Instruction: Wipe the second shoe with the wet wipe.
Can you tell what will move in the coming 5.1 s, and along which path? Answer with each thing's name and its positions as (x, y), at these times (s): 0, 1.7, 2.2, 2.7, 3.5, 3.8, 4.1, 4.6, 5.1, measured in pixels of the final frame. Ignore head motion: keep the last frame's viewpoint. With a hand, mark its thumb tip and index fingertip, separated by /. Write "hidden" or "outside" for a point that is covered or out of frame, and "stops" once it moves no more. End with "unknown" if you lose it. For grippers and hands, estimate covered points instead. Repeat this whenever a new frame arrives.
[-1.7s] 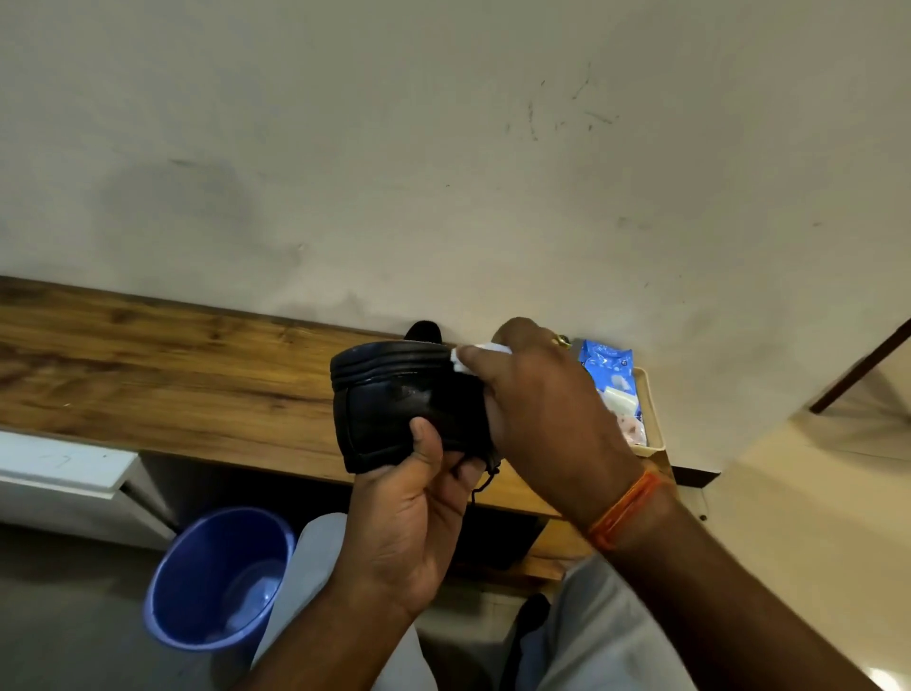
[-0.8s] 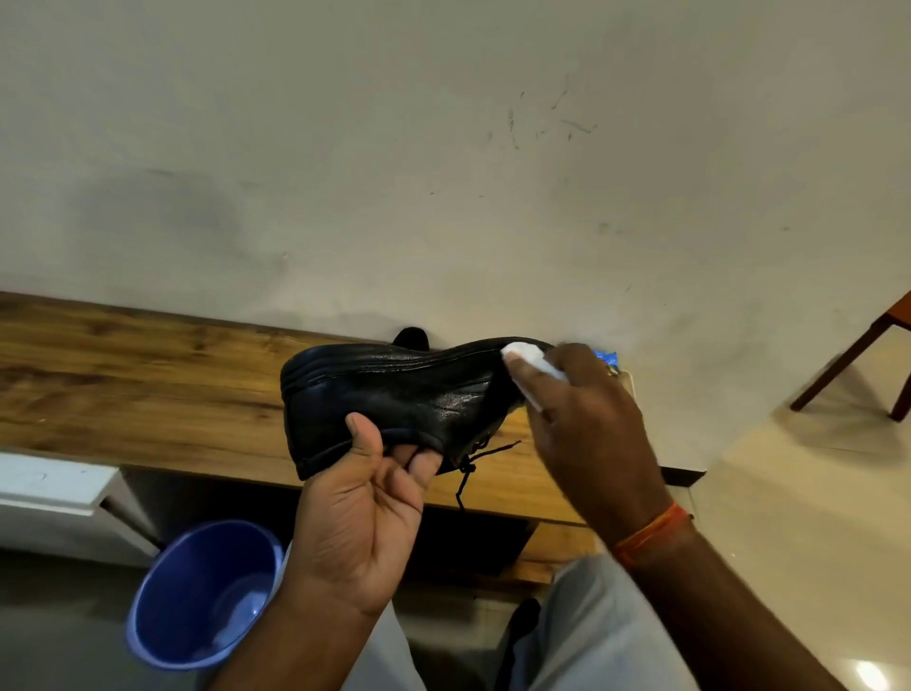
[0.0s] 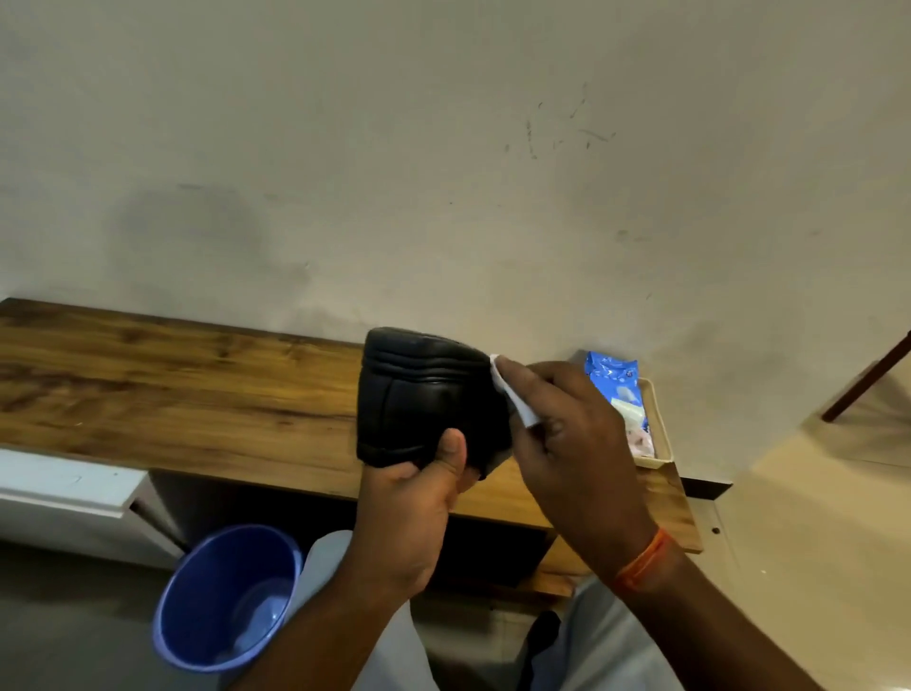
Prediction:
black leather lace-up shoe: (430, 399) (429, 462) (439, 483) (435, 461) (418, 390) (436, 399) (444, 418) (451, 418) (443, 406)
white wet wipe: (512, 390) (501, 409) (488, 411) (475, 414) (515, 413) (495, 393) (516, 379) (487, 409) (472, 376)
left hand: (457, 419)/(441, 377) (390, 568)/(415, 511) (383, 519)/(403, 494) (452, 507)/(451, 514) (369, 391)/(362, 374) (380, 406)/(377, 392) (371, 422)/(376, 414) (372, 434)/(403, 423) (390, 414)/(424, 404)
right hand: (521, 407)/(506, 349) (530, 420)/(471, 404) unknown

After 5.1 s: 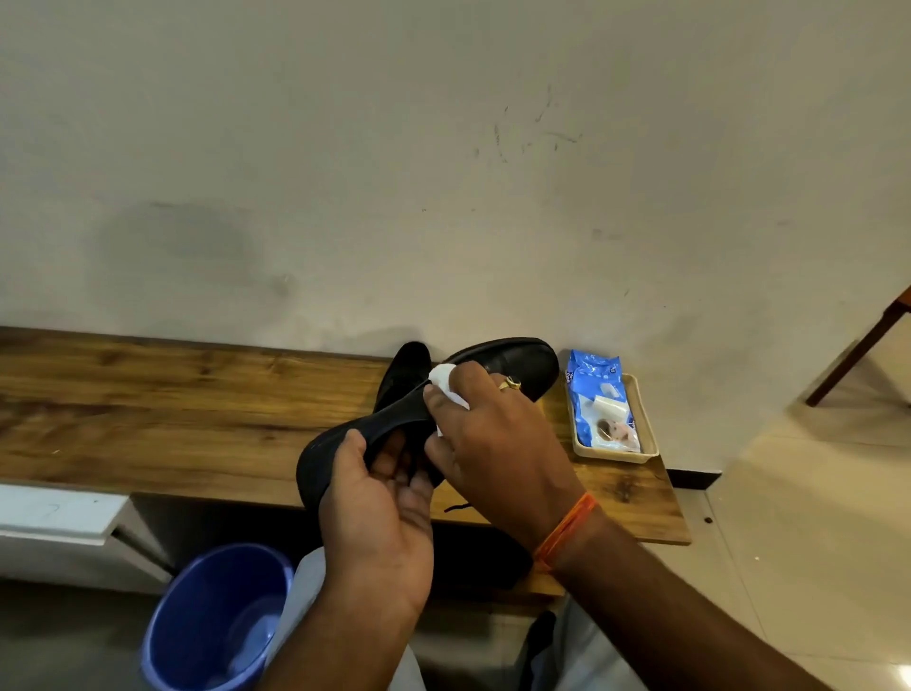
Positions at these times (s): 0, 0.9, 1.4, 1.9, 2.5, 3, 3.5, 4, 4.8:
black leather lace-up shoe: (417, 415) (453, 412) (457, 404) (463, 417) (459, 407) (420, 393) (439, 413) (421, 389) (453, 383)
white wet wipe: (446, 383) (466, 378) (473, 369) (484, 352) (537, 318) (526, 358) (535, 280) (467, 395) (512, 330)
left hand: (364, 426)/(398, 414) (394, 406)/(443, 400) (399, 398)/(446, 392) (404, 409)/(450, 405) (382, 403)/(429, 394) (339, 390)/(387, 376) (359, 397)/(409, 391) (350, 387)/(403, 373) (379, 382)/(433, 363)
right hand: (441, 433)/(439, 389) (483, 384)/(461, 368) (485, 386)/(462, 359) (500, 377)/(472, 347) (546, 338)/(529, 305) (541, 363)/(526, 333) (549, 271)/(531, 246) (480, 410)/(463, 377) (520, 349)/(508, 316)

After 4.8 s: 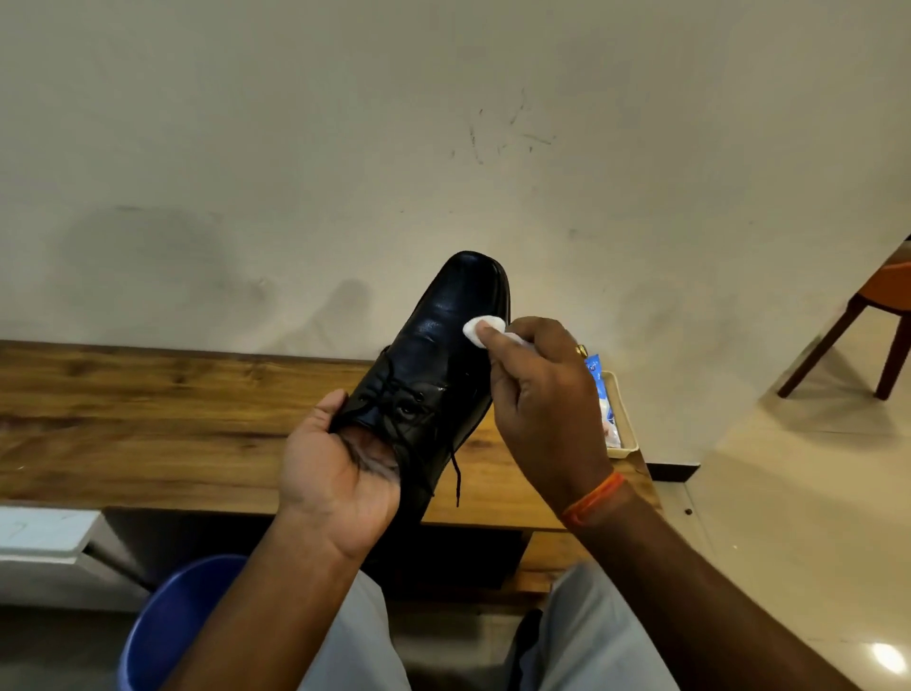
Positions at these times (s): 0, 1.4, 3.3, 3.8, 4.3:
black leather lace-up shoe: (431, 385) (390, 406) (377, 429) stops
white wet wipe: (488, 331) (436, 347) (405, 368) (354, 357) (501, 340)
left hand: (356, 385)/(411, 365) (437, 417)/(437, 389) (500, 432)/(446, 462) unknown
right hand: (497, 349)/(484, 316) (458, 373)/(435, 333) (421, 416)/(387, 391) (380, 392)/(332, 368) (503, 368)/(479, 344)

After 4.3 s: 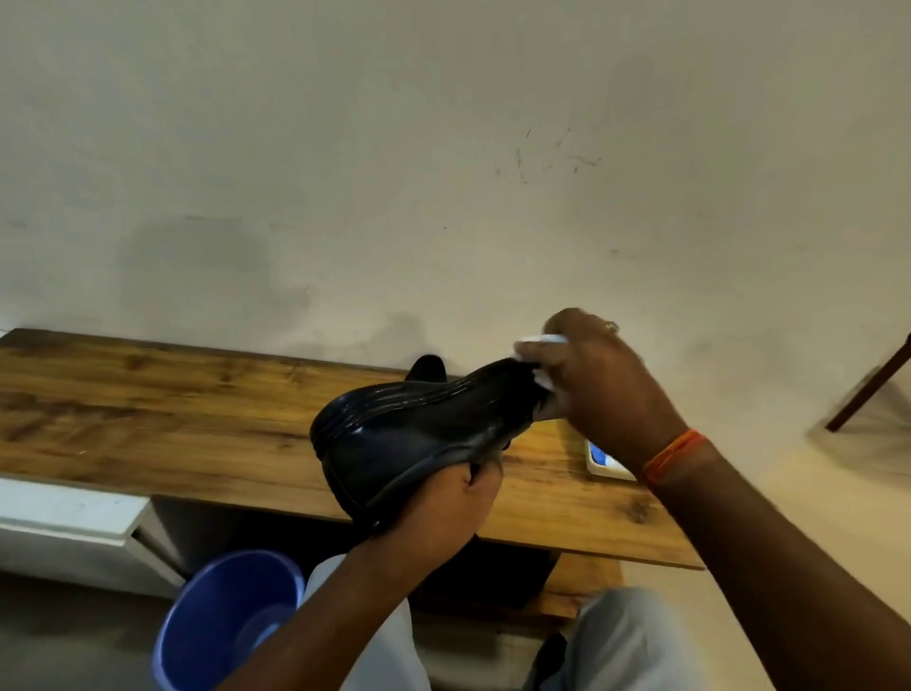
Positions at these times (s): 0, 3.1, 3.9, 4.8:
black leather lace-up shoe: (424, 433) (422, 357) (476, 380) (485, 429)
white wet wipe: (542, 356) (479, 433) (527, 367) (536, 354)
left hand: (493, 452)/(484, 500) (380, 398)/(425, 378) (398, 385)/(449, 370) (417, 425)/(456, 412)
right hand: (543, 384)/(520, 359) (495, 450)/(490, 419) (536, 383)/(531, 352) (542, 369)/(519, 353)

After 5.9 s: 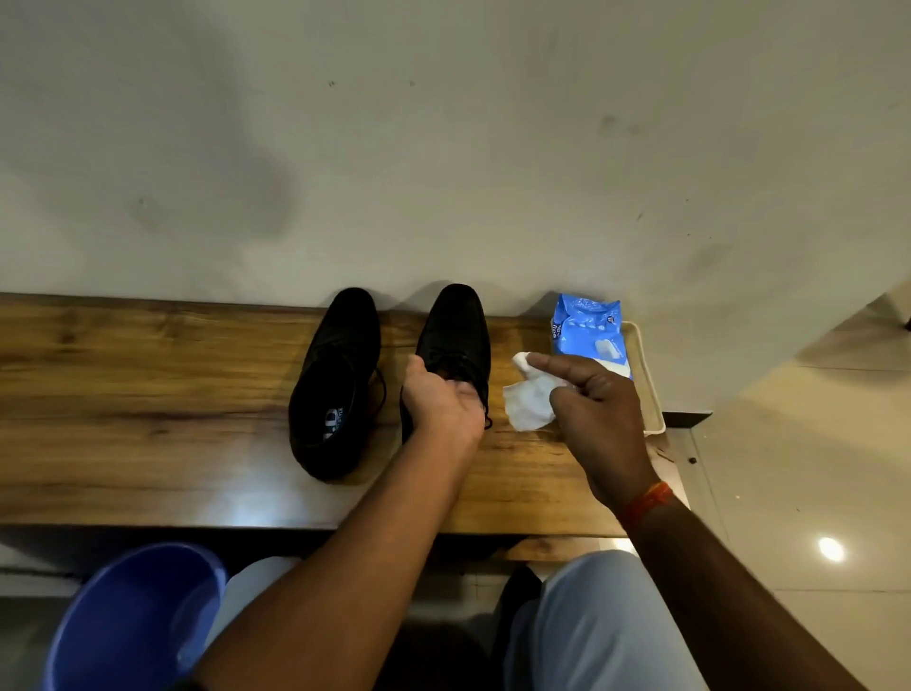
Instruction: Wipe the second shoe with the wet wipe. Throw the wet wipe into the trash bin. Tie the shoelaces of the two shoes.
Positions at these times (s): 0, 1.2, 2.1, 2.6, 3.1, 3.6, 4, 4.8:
black leather lace-up shoe: (453, 359) (449, 381) stops
white wet wipe: (531, 396) (495, 372) (98, 536) outside outside hidden hidden hidden
left hand: (419, 353)/(446, 348) (389, 356)/(414, 364) outside outside outside/(5, 527) (269, 393)/(269, 372) (326, 346)/(310, 326) (321, 353)/(327, 350)
right hand: (554, 395)/(530, 352) (489, 388)/(491, 361) outside outside (30, 577)/(63, 483) (309, 405)/(327, 358) (340, 375)/(364, 344) (334, 366)/(339, 350)

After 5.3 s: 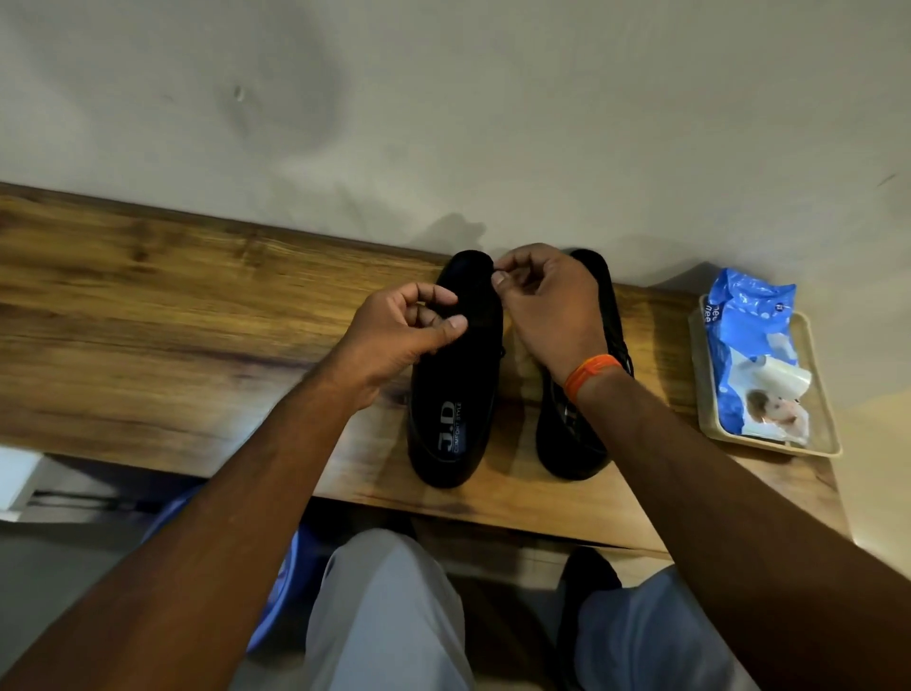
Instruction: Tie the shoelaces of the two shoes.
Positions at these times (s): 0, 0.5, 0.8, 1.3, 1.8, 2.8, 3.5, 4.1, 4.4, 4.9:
left hand: (461, 327)/(456, 302) (455, 314)/(458, 321) (457, 316)/(452, 303) (492, 338)/(492, 331) (460, 304)/(475, 308) (454, 280)/(463, 298) (437, 291)/(422, 255) (477, 333)/(479, 293) (472, 351)/(471, 313) (474, 342)/(480, 336)
right hand: (497, 273)/(495, 270) (465, 327)/(466, 315) (465, 316)/(474, 324) (469, 284)/(474, 270) (479, 318)/(466, 280) (468, 346)/(466, 293) (476, 344)/(483, 331) (485, 323)/(485, 326) (490, 328)/(486, 325) (490, 332)/(491, 337)

